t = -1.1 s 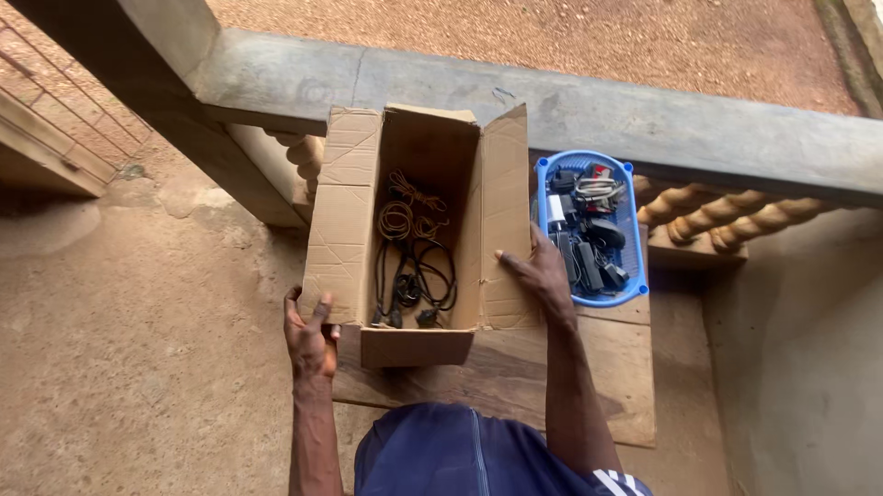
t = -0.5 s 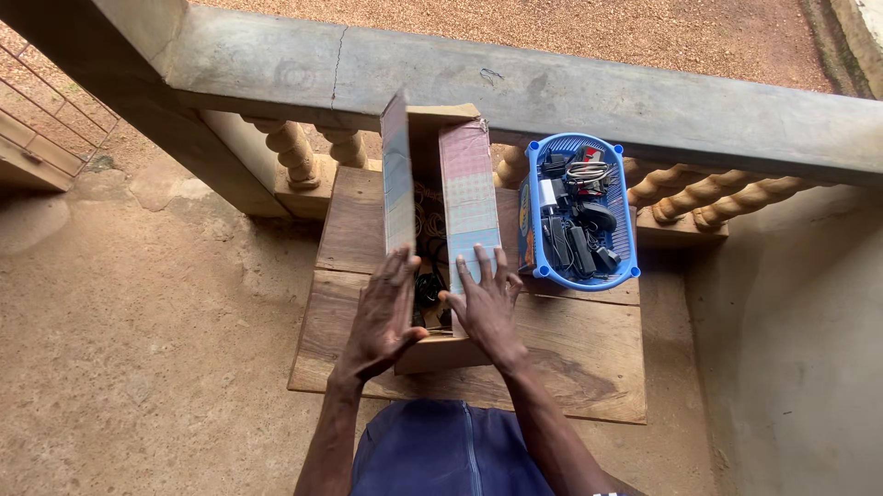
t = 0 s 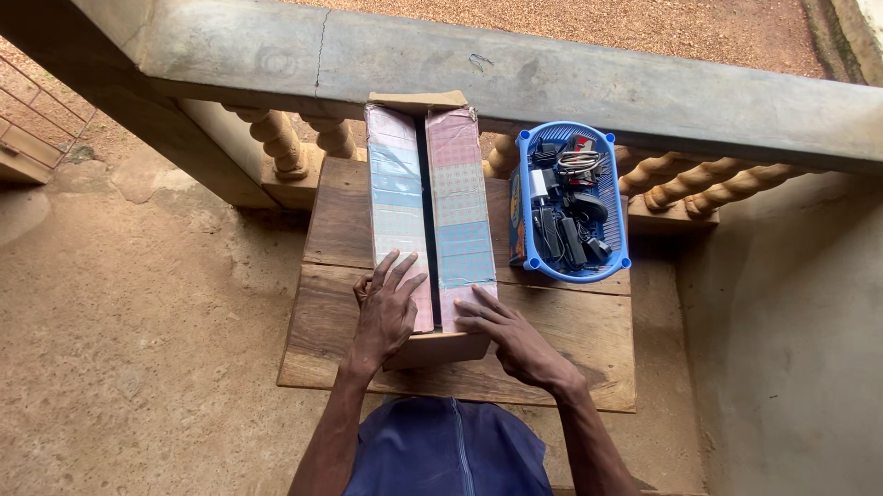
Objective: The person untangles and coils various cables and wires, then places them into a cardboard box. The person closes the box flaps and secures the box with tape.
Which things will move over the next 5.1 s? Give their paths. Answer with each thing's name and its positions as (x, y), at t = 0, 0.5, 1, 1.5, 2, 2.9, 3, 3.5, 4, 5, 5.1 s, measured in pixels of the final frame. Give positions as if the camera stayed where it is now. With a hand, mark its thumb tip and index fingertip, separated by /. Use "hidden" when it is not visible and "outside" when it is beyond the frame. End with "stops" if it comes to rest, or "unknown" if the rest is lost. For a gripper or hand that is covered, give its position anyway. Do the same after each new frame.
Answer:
cardboard box with pastel patterned flaps: (430, 227) (432, 236) (432, 223) (433, 219) (453, 233) (443, 233) (440, 236) (445, 223) (445, 237) (441, 229) (439, 231)
left hand: (410, 302)/(424, 279) (407, 302)/(424, 287) (369, 274)/(398, 254) (430, 219)/(424, 195) (442, 174)/(411, 132) (358, 135)/(355, 128) (417, 163)/(402, 148) (450, 236)/(443, 226) (440, 273)/(436, 270) (428, 246)/(426, 255) (434, 248)/(428, 254)
right hand: (501, 345)/(453, 323) (496, 339)/(458, 320) (457, 297)/(485, 263) (471, 251)/(486, 233) (476, 90)/(468, 107) (461, 169)/(441, 158) (458, 167)/(440, 149) (459, 267)/(452, 266) (443, 285)/(444, 281) (435, 289)/(445, 292) (438, 288)/(446, 291)

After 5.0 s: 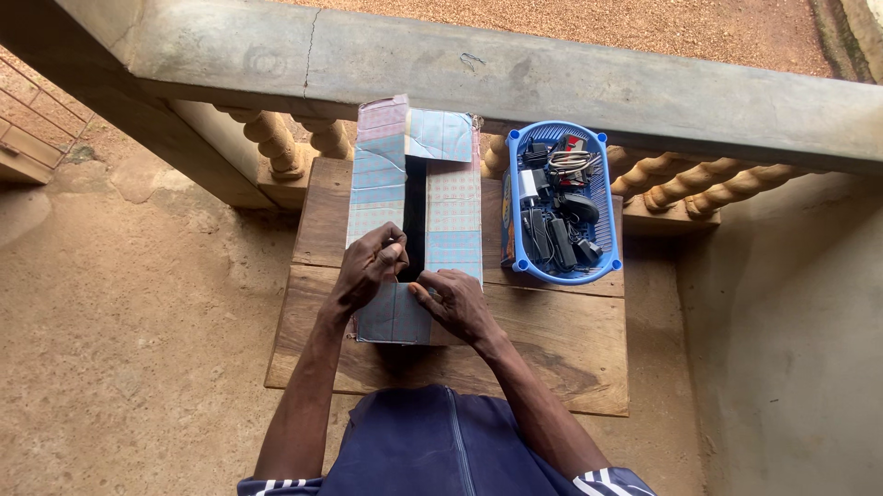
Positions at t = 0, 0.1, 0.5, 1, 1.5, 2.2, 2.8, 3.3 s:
cardboard box with pastel patterned flaps: (417, 227) (415, 230) (423, 233) (435, 233) (430, 232) (426, 234) (461, 195) (473, 186)
left hand: (403, 246)/(403, 255) (410, 247)/(406, 254) (429, 270)/(409, 280) (439, 270)/(416, 283) (430, 270)/(402, 287) (386, 248)/(363, 221) (431, 218)/(417, 193) (426, 201)/(389, 165)
right hand: (412, 289)/(424, 292) (415, 289)/(425, 291) (423, 279)/(443, 297) (469, 273)/(468, 283) (527, 255)/(512, 289) (468, 261)/(491, 237) (492, 228)/(520, 201) (546, 255)/(589, 221)

